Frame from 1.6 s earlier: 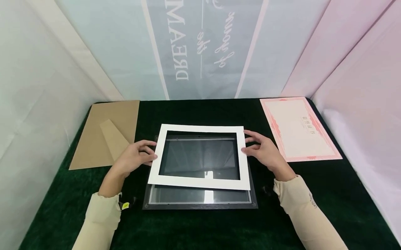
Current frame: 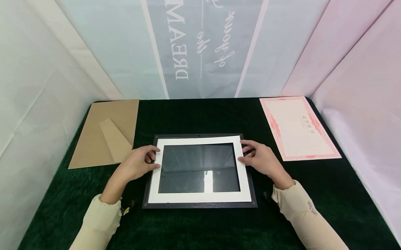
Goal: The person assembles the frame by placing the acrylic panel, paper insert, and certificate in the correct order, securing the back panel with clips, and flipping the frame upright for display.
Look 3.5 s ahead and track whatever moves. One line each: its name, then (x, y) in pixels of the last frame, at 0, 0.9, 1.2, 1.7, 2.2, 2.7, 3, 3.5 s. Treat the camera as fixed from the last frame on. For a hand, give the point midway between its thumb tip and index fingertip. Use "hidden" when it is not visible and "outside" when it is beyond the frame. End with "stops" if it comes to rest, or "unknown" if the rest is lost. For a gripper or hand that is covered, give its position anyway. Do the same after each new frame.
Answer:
white paper mat border: (199, 168) (199, 167) (199, 168) (199, 168) (199, 168) (200, 167) (203, 163) (212, 160)
black picture frame: (199, 169) (199, 169) (199, 169) (199, 169) (199, 169) (201, 169) (203, 164) (212, 162)
left hand: (161, 160) (167, 164) (161, 152) (155, 149) (156, 150) (156, 149) (161, 140) (173, 140)
right hand: (245, 151) (242, 154) (246, 145) (227, 136) (222, 136) (224, 135) (230, 133) (243, 134)

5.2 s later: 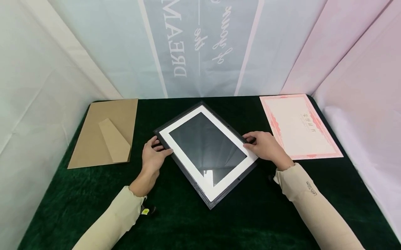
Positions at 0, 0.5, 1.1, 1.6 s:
left hand: (165, 144) (166, 140) (170, 139) (172, 135)
right hand: (248, 142) (245, 148) (239, 138) (239, 139)

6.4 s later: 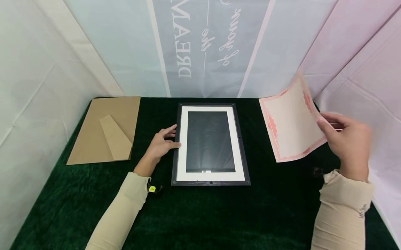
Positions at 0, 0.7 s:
pink-bordered certificate: (293, 123) (275, 121)
right hand: (326, 116) (289, 118)

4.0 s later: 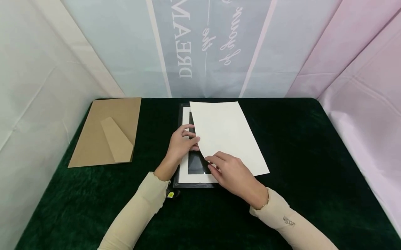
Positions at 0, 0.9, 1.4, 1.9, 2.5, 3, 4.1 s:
pink-bordered certificate: (226, 138) (220, 139) (218, 141) (218, 141) (214, 141) stops
left hand: (200, 132) (194, 128) (190, 128) (191, 128) (187, 129) stops
right hand: (210, 166) (216, 160) (246, 141) (249, 138) (246, 135) (245, 136) (244, 139)

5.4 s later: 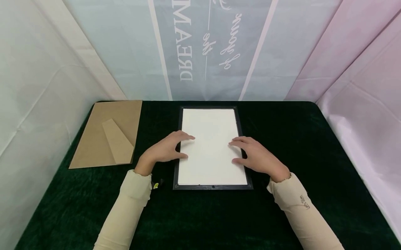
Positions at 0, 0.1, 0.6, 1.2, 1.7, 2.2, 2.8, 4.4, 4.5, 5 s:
brown back panel with stand: (109, 133) (109, 133) (109, 133) (109, 133) (109, 133) (109, 133) (109, 133) (118, 133) (123, 132) (133, 133)
left hand: (193, 149) (190, 144) (182, 138) (186, 138) (162, 126) (87, 131) (85, 145) unknown
right hand: (236, 153) (238, 149) (245, 142) (249, 143) (249, 143) (249, 143) (214, 144) (141, 143) (145, 142) (158, 140)

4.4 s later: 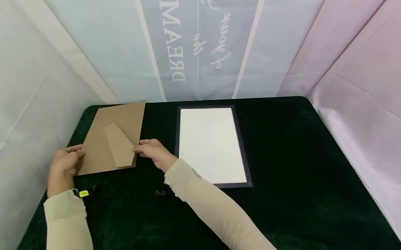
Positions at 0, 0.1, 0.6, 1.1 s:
brown back panel with stand: (112, 138) (117, 136) (127, 136) (143, 134)
right hand: (136, 146) (139, 145) (153, 142) (170, 136)

